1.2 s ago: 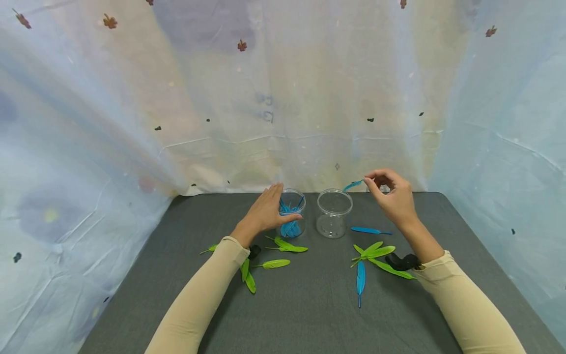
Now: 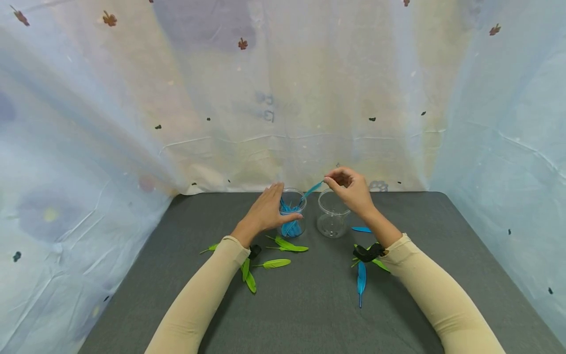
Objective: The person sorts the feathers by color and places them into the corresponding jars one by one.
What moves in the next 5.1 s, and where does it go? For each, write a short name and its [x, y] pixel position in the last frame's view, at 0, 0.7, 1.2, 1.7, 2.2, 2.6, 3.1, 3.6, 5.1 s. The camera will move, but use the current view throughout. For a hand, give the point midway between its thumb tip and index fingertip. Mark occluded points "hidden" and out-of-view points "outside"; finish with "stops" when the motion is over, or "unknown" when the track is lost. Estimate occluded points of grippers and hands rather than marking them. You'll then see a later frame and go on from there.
blue feather: [313, 190] [301, 199] [298, 202] [294, 209] hidden hidden hidden hidden hidden
right hand: [323, 179] [307, 186] [301, 190] [299, 189] [310, 191] [320, 198] [333, 210] [343, 229] [352, 298]

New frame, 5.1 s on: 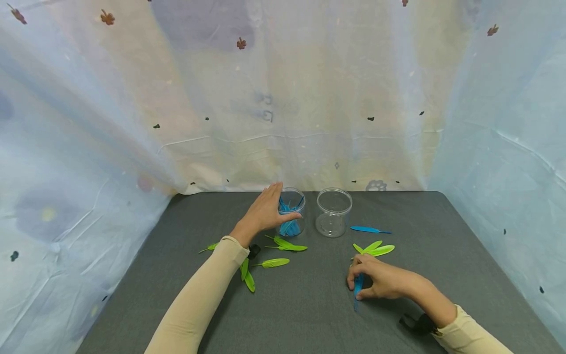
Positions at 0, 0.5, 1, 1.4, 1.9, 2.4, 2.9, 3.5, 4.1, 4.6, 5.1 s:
blue feather: [358, 285] [356, 286] [354, 287] [348, 280] [352, 264] [355, 248] [350, 236] [338, 216] [329, 200] [317, 189] [303, 192]
right hand: [351, 297] [348, 301] [343, 301] [334, 287] [333, 269] [337, 251] [339, 225] [336, 199] [334, 185] [328, 177] [315, 179]

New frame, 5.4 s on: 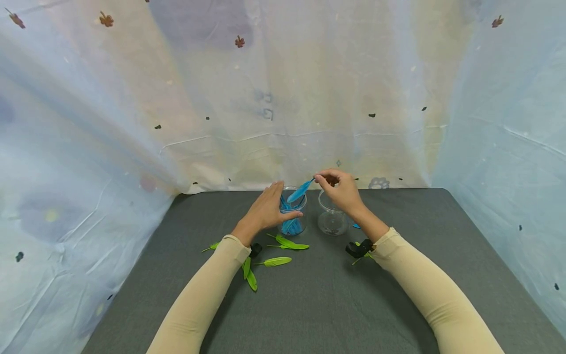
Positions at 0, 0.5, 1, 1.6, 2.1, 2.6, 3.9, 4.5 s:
blue feather: [300, 192] [299, 198] [294, 200] [293, 206] hidden hidden hidden hidden
right hand: [312, 178] [306, 182] [299, 184] [296, 189] [306, 188] [327, 187] [378, 215] [387, 231]

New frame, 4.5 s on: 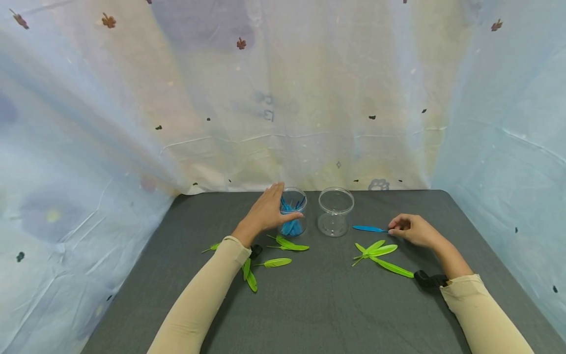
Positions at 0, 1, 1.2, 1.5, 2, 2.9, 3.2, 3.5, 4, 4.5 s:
blue feather: [370, 228] [370, 228] [371, 227] [374, 221] [379, 203] [372, 195] [364, 186] [355, 184] [334, 185] [316, 188]
right hand: [387, 232] [388, 237] [388, 236] [390, 229] [396, 214] [390, 200] [386, 192] [376, 189] [354, 181] [333, 181]

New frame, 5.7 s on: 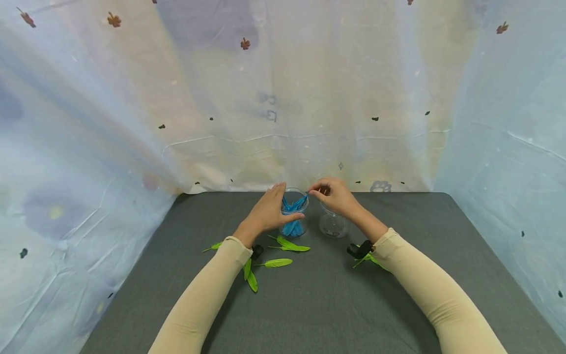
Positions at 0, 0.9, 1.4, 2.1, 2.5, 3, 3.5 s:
right hand: [306, 194] [313, 194] [328, 192] [338, 191] [334, 191] [332, 194] [332, 195]

